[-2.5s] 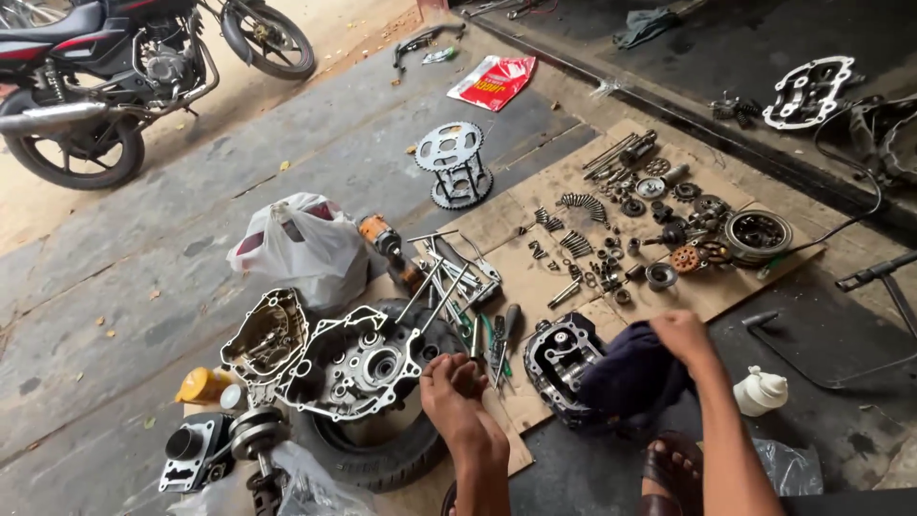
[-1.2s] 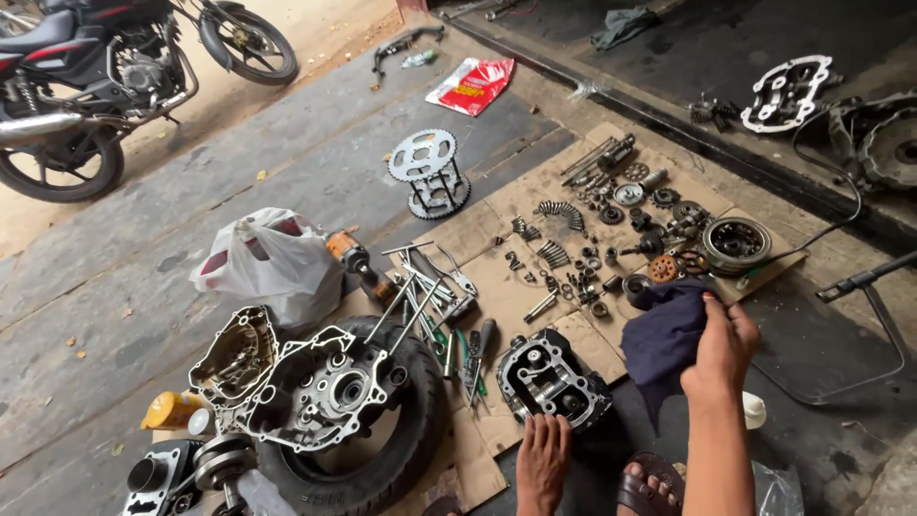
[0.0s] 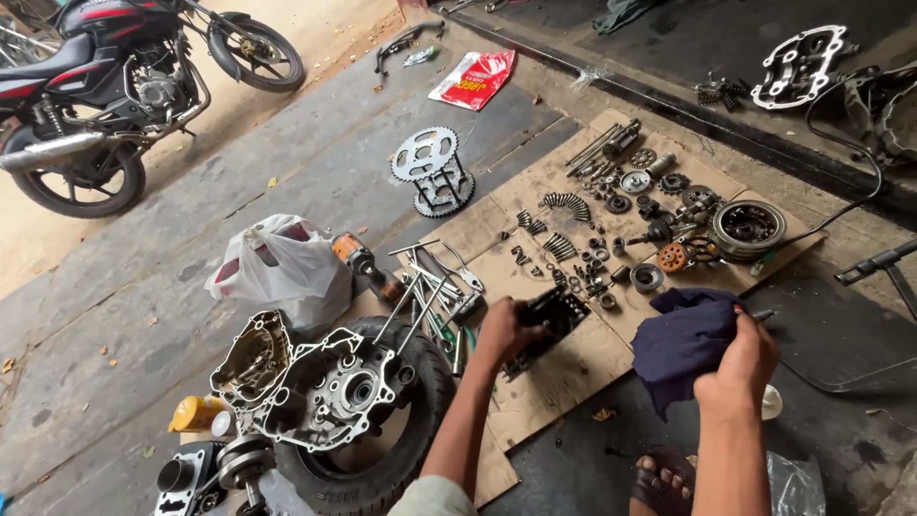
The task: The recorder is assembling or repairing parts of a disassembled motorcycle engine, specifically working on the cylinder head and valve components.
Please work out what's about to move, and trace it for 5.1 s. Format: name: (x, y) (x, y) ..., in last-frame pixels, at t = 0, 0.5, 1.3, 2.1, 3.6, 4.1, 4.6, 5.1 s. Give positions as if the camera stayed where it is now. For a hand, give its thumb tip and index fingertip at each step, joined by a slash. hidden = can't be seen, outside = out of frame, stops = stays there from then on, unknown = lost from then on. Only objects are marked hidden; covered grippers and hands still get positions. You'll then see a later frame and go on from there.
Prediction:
black engine cylinder head: (546, 324) (538, 312) (529, 308) (521, 308) (521, 309) stops
dark blue cloth rag: (683, 341) (651, 364) (553, 357) (555, 334) (548, 322) (556, 337) (535, 329) (553, 317)
left hand: (546, 332)/(530, 317) (530, 296)/(508, 282) (520, 292)/(495, 280) (512, 297)/(488, 283) (509, 301)/(484, 286) (504, 303)/(479, 289) stops
right hand: (741, 306)/(734, 300) (692, 327)/(683, 324) (537, 356)/(549, 353) (572, 314)/(565, 314) (533, 349)/(538, 316) (561, 333)/(569, 329) (529, 351)/(533, 328) (542, 335)/(551, 325)

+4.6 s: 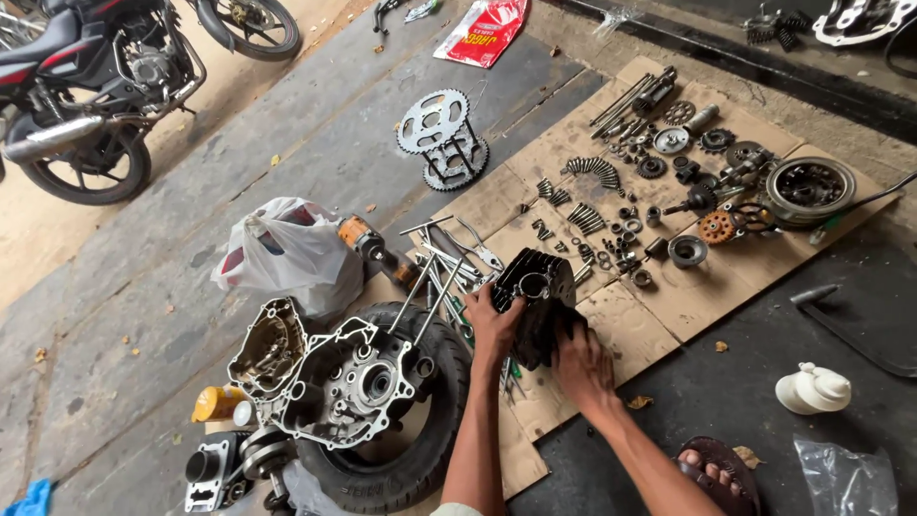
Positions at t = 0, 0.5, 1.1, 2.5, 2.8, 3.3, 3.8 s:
dark blue cloth rag: (559, 324) (578, 310) (537, 373) (547, 340) (560, 346) (577, 315) (558, 387)
right hand: (552, 349)/(556, 322) (567, 331)/(576, 318) (551, 344)/(562, 329) (543, 346)/(549, 328) (555, 359)/(555, 347) (557, 342)/(560, 305) (550, 342)/(560, 340)

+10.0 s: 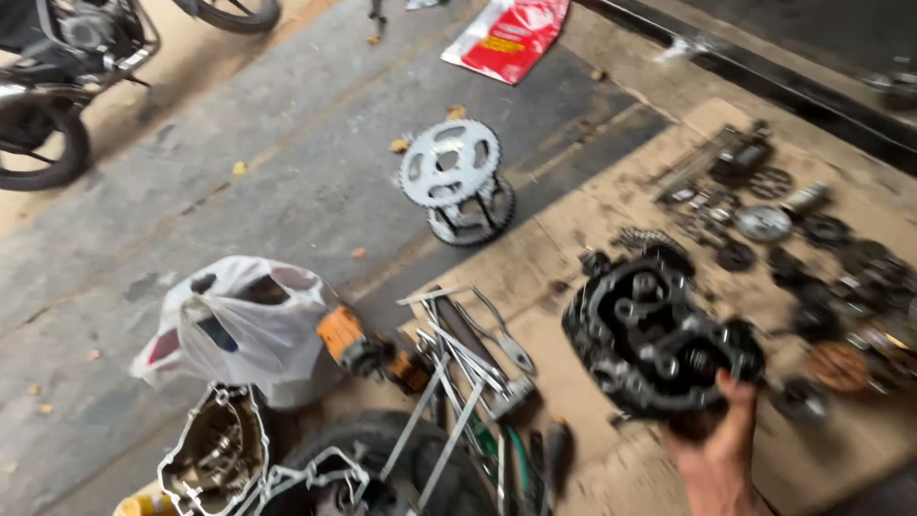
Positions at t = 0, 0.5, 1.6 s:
black engine cylinder head: (659, 338) outside outside
right hand: (715, 372)/(703, 342) outside outside

